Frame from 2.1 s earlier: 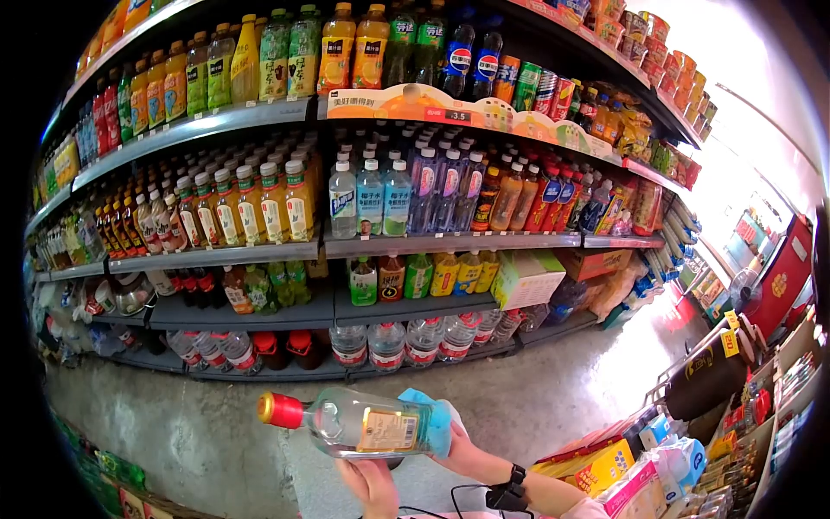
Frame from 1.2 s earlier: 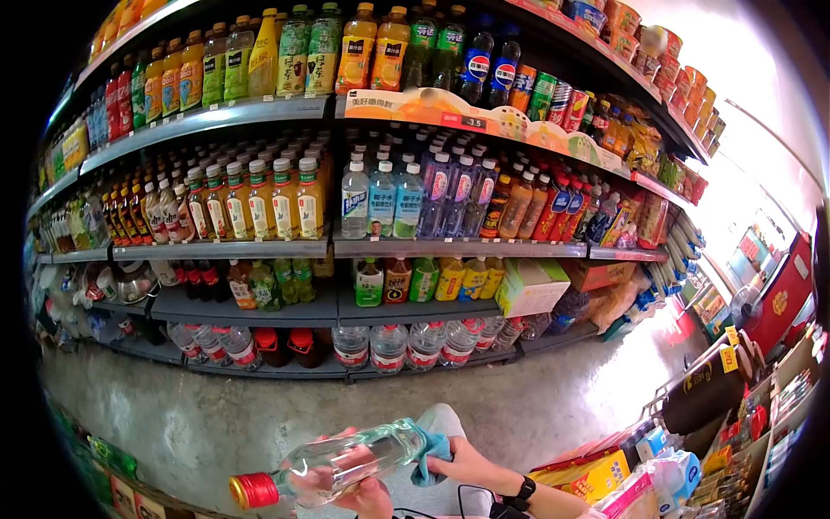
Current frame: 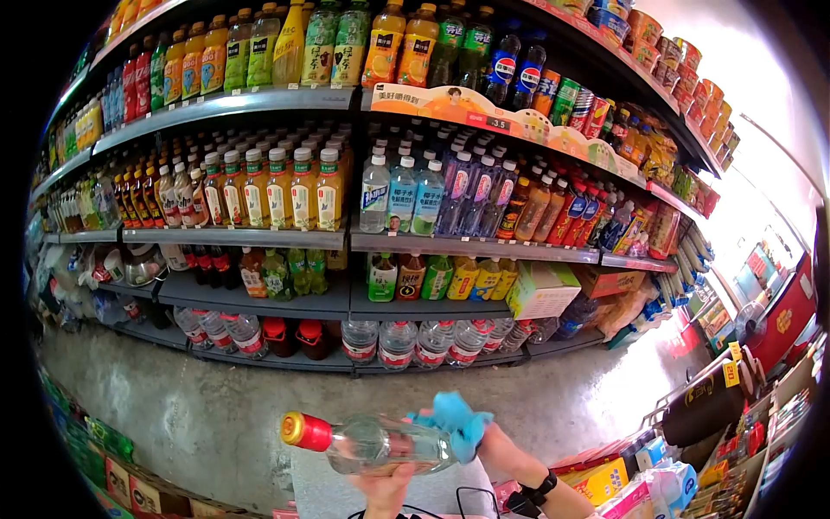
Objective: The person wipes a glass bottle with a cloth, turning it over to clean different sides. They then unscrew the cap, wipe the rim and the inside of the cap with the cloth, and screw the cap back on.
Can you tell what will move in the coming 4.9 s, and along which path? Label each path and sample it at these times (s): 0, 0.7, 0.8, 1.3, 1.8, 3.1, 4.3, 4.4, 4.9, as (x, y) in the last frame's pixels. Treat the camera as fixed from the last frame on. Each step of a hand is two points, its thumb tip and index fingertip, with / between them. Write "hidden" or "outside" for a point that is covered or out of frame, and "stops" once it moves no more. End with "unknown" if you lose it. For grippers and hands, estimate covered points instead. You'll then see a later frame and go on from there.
clear glass bottle with red cap: (379, 444) (398, 464) (401, 467) (411, 483) (417, 480) (419, 484) (445, 440) (454, 447) (464, 468)
blue cloth: (458, 423) (449, 457) (444, 451) (447, 450) (447, 442) (446, 435) (480, 414) (490, 411) (502, 428)
left hand: (409, 465)/(347, 417) (439, 490)/(373, 429) (441, 487)/(382, 433) (451, 482)/(407, 447) (438, 468)/(405, 445) (439, 467)/(408, 445) (465, 464)/(439, 419) (469, 469)/(445, 423) (455, 490)/(464, 442)
right hand: (482, 408)/(447, 397) (442, 446)/(421, 443) (441, 446)/(426, 442) (446, 443)/(426, 443) (453, 442)/(432, 438) (447, 443)/(422, 427) (470, 430)/(465, 375) (478, 415)/(462, 377) (504, 396)/(430, 413)

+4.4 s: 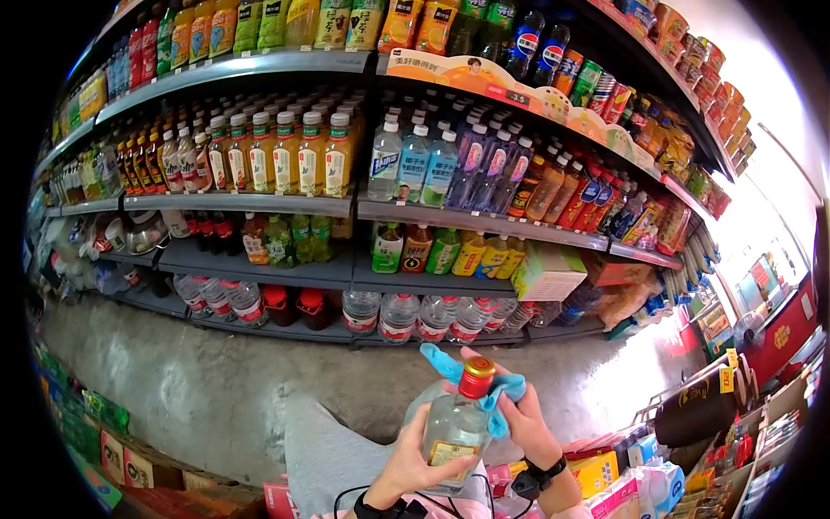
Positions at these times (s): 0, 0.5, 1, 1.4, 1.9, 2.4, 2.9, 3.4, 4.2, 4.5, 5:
clear glass bottle with red cap: (455, 429) (464, 452) (447, 430) (410, 411) (377, 401) (416, 415) (431, 420) (395, 406) (401, 408) (436, 422) (414, 415)
blue cloth: (497, 393) (508, 413) (484, 401) (448, 451) (433, 477) (450, 427) (465, 394) (428, 416) (442, 439) (469, 409) (443, 418)
left hand: (469, 454)/(447, 403) (453, 475)/(465, 424) (453, 443)/(428, 388) (417, 426)/(377, 382) (375, 405)/(363, 376) (420, 421)/(387, 387) (444, 430)/(409, 395) (401, 414)/(352, 384) (407, 422)/(364, 386) (453, 437)/(412, 398) (428, 427)/(386, 383)
right hand: (485, 398)/(469, 355) (514, 378)/(434, 392) (474, 398)/(462, 372) (435, 452)/(444, 398) (432, 484)/(420, 442) (441, 434)/(443, 378) (457, 385)/(453, 363) (433, 438)/(428, 398) (440, 454)/(438, 410) (465, 420)/(467, 362) (438, 437)/(446, 384)

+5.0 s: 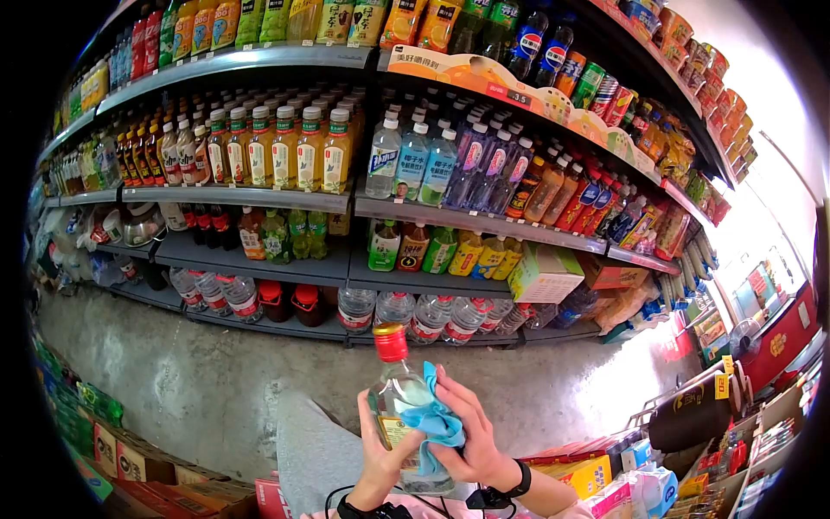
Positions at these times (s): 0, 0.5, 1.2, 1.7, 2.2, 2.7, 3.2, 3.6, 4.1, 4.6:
clear glass bottle with red cap: (406, 415) (361, 394) (395, 400) (334, 403) (339, 424) (325, 427) (362, 439) (375, 442) (409, 419) (449, 425)
blue cloth: (434, 419) (409, 457) (448, 415) (423, 437) (422, 447) (413, 427) (428, 440) (428, 434) (470, 405) (466, 368)
left hand: (420, 427)/(378, 382) (360, 405)/(333, 366) (400, 422)/(371, 378) (328, 410)/(317, 380) (326, 429)/(297, 390) (293, 421)/(307, 390) (389, 451)/(322, 408) (408, 455)/(330, 408) (440, 448)/(368, 399) (466, 441)/(429, 397)
right hand: (429, 438)/(439, 385) (416, 478)/(407, 427) (445, 431)/(448, 373) (430, 446)/(420, 401) (422, 429)/(389, 427) (418, 423)/(408, 405) (426, 439)/(403, 425) (424, 419)/(404, 421) (462, 412)/(456, 377) (459, 378)/(442, 349)

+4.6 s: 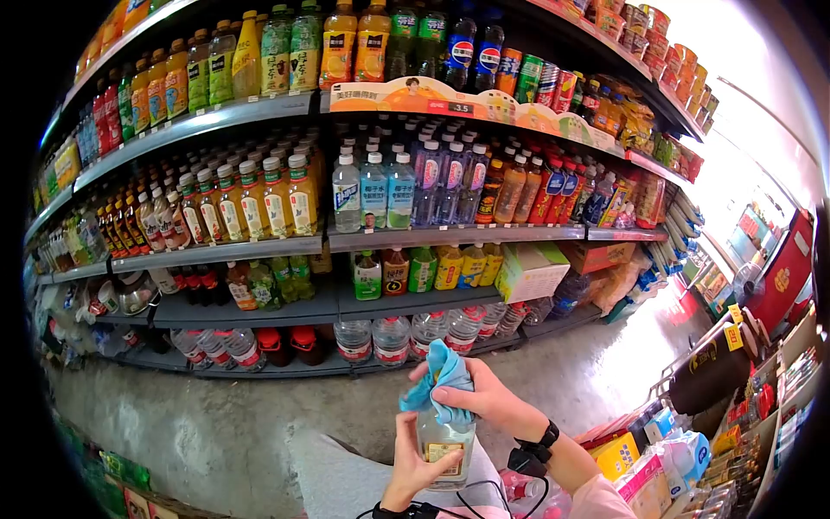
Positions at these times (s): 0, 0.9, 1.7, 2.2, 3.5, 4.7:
clear glass bottle with red cap: (445, 435) (405, 433) (391, 439) (364, 437) (371, 437) (357, 429)
blue cloth: (441, 380) (412, 382) (380, 392) (357, 418) (357, 417) (349, 404)
left hand: (463, 448)/(422, 411) (394, 431)/(391, 417) (363, 442)/(408, 444) (342, 440)/(372, 428) (351, 432)/(375, 422) (336, 430)/(361, 420)
right hand: (434, 391)/(417, 366) (405, 372)/(402, 378) (375, 387)/(374, 395) (356, 428)/(367, 392) (360, 419)/(357, 402) (350, 402)/(351, 398)

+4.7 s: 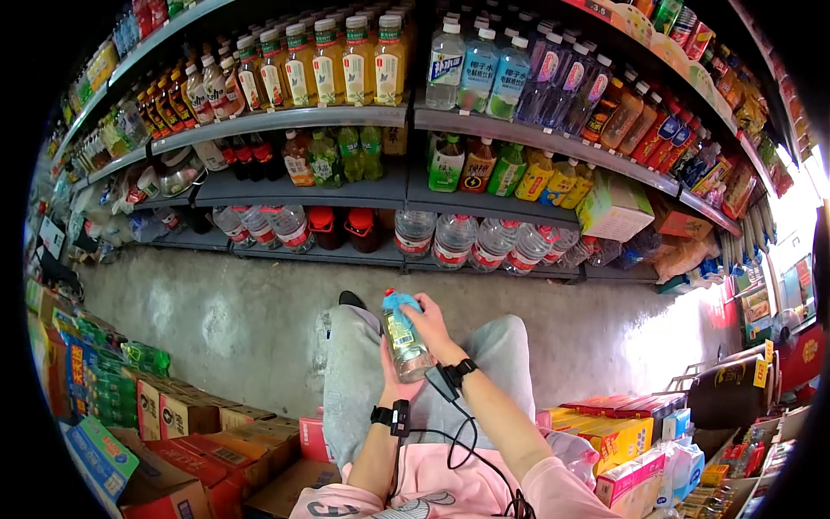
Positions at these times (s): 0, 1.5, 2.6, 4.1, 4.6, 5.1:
clear glass bottle with red cap: (405, 337) (429, 339) (415, 279) (402, 301) (447, 313) (446, 315)
blue cloth: (402, 306) (437, 314) (435, 239) (413, 256) (433, 192) (437, 205)
left hand: (380, 334)/(412, 327) (413, 330)/(437, 340) (389, 269)/(434, 276) (369, 297)/(423, 286) (405, 305)/(469, 301) (404, 307)/(471, 308)
right hand: (403, 303)/(405, 298) (428, 315)/(442, 314) (440, 236)/(433, 232) (414, 254)/(408, 245) (447, 181)/(436, 181) (464, 186)/(435, 177)

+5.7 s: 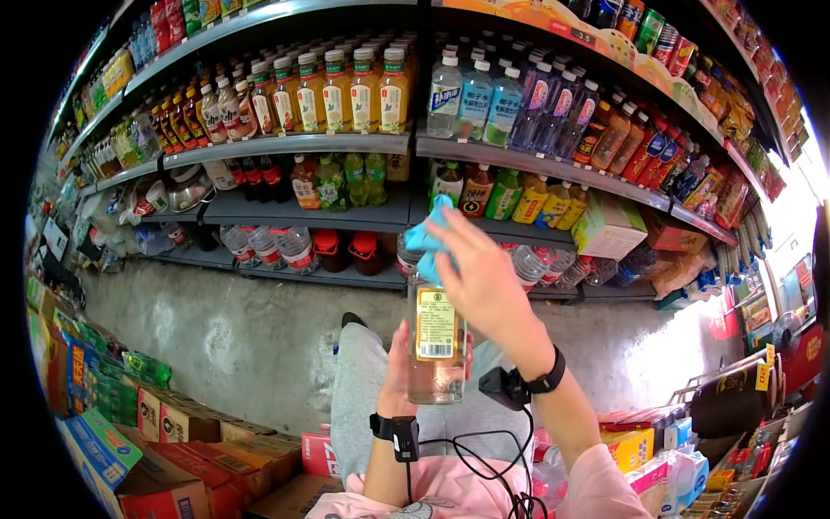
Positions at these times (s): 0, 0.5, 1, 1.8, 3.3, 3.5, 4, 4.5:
clear glass bottle with red cap: (437, 324) (435, 325) (419, 314) (424, 307) (426, 308) (458, 315) (448, 309) (458, 316)
blue cloth: (428, 239) (406, 272) (452, 304) (400, 315) (433, 337) (447, 270) (409, 365) (453, 307)
left hand: (397, 317)/(458, 318) (393, 318)/(448, 315) (375, 317)/(430, 300) (386, 332)/(415, 308) (386, 313)/(431, 300) (424, 314)/(469, 308) (411, 317)/(454, 307) (426, 318)/(461, 304)
right hand: (442, 251)/(435, 225) (412, 291)/(406, 262) (455, 317)/(456, 284) (420, 346)/(404, 309) (454, 360)/(435, 328) (462, 289)/(454, 254) (437, 395)/(414, 366) (466, 339)/(456, 299)

